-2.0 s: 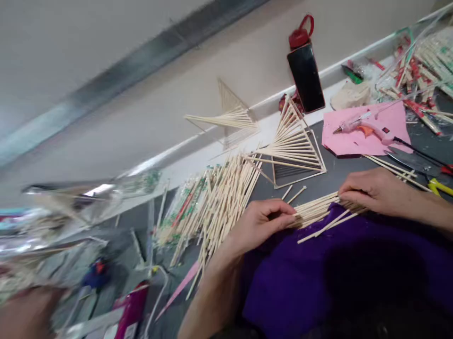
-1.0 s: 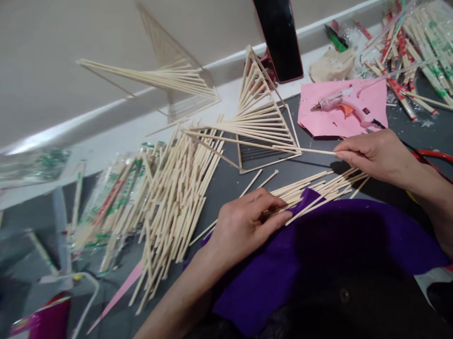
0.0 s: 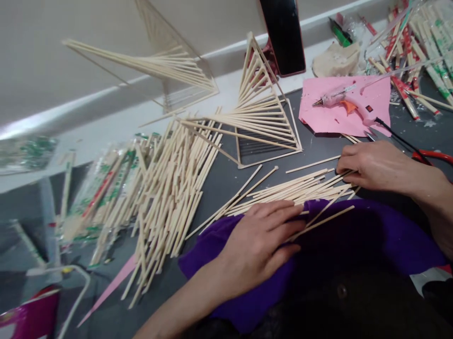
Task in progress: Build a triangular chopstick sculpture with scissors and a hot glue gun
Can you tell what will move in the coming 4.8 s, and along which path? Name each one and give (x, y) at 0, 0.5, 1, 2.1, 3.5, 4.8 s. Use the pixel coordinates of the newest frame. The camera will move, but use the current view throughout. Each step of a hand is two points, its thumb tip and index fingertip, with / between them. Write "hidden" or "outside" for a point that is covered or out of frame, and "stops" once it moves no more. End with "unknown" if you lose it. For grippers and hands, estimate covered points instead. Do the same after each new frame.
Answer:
pair of wooden chopsticks: hidden (327, 155) (316, 166) hidden hidden hidden
wooden chopstick: hidden hidden hidden (317, 174) (332, 171) (294, 174)
wooden chopstick: (322, 222) (328, 227) (327, 232) (305, 220) stops
left hand: (297, 243)/(306, 228) (308, 257)/(312, 238) (294, 246)/(305, 237) (261, 184)/(262, 183) (294, 180)/(297, 162) (269, 201)/(282, 192)

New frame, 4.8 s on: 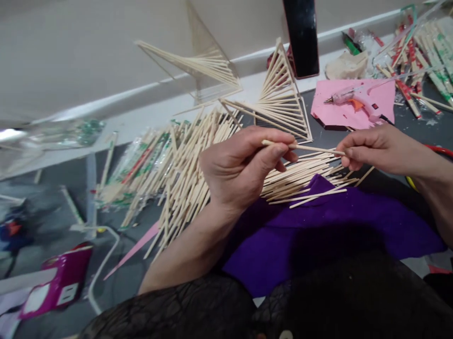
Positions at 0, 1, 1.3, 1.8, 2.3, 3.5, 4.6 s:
wooden chopstick: (304, 147) (289, 148) (308, 155) (317, 152) hidden hidden hidden
wooden chopstick: hidden hidden (249, 174) (261, 166) (285, 157) (293, 144) (252, 115)
left hand: (289, 146)/(297, 145) (260, 143)/(270, 142) (258, 153)/(263, 156) (257, 169)/(259, 170) (272, 169)/(271, 172) (262, 135)/(265, 135) (199, 103)/(196, 87)
right hand: (340, 156)/(336, 161) (323, 163)/(313, 160) (335, 157)/(331, 158) (334, 161)/(332, 160) (332, 154)/(318, 140) (341, 149)/(333, 152) (307, 124)/(302, 129)

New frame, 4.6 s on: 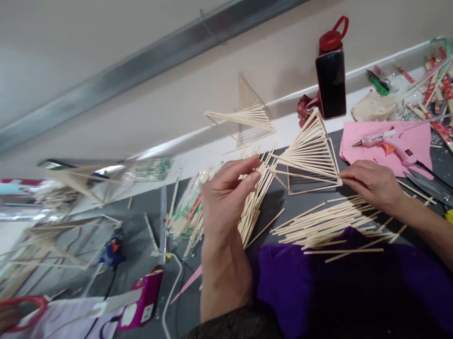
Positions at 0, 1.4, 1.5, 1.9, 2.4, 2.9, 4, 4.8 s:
left hand: (259, 173)/(257, 161) (272, 176)/(273, 163) (272, 176)/(273, 164) (273, 175)/(274, 164) (273, 175)/(271, 164) (273, 175)/(272, 163) (268, 171)/(271, 163) (272, 169)/(274, 161)
right hand: (344, 178)/(338, 180) (338, 183)/(333, 182) (338, 183)/(333, 182) (338, 182)/(333, 182) (336, 180)/(336, 184) (335, 181)/(335, 183) (334, 181)/(332, 184) (344, 180)/(339, 180)

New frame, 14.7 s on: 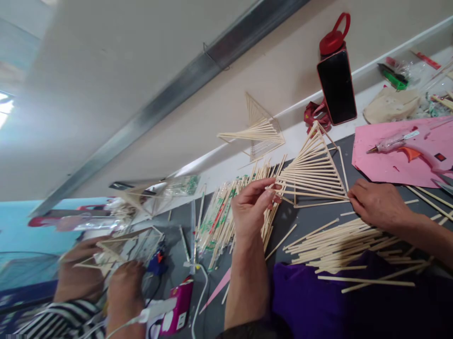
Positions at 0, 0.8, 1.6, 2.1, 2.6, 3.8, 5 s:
wooden chopstick: (309, 194) (308, 195) (307, 195) (304, 193) (303, 192) outside (352, 279)
left hand: (274, 189)/(273, 180) (273, 189)/(272, 180) (273, 190)/(270, 179) (272, 188)/(271, 179) (274, 187)/(271, 178) (374, 279)/(357, 265) (393, 276)/(373, 265)
right hand: (353, 196)/(353, 198) (352, 196)/(351, 201) (351, 197)/(352, 201) (351, 196)/(349, 198) (350, 194)/(348, 197) (363, 264)/(355, 252) (391, 261)/(380, 248)

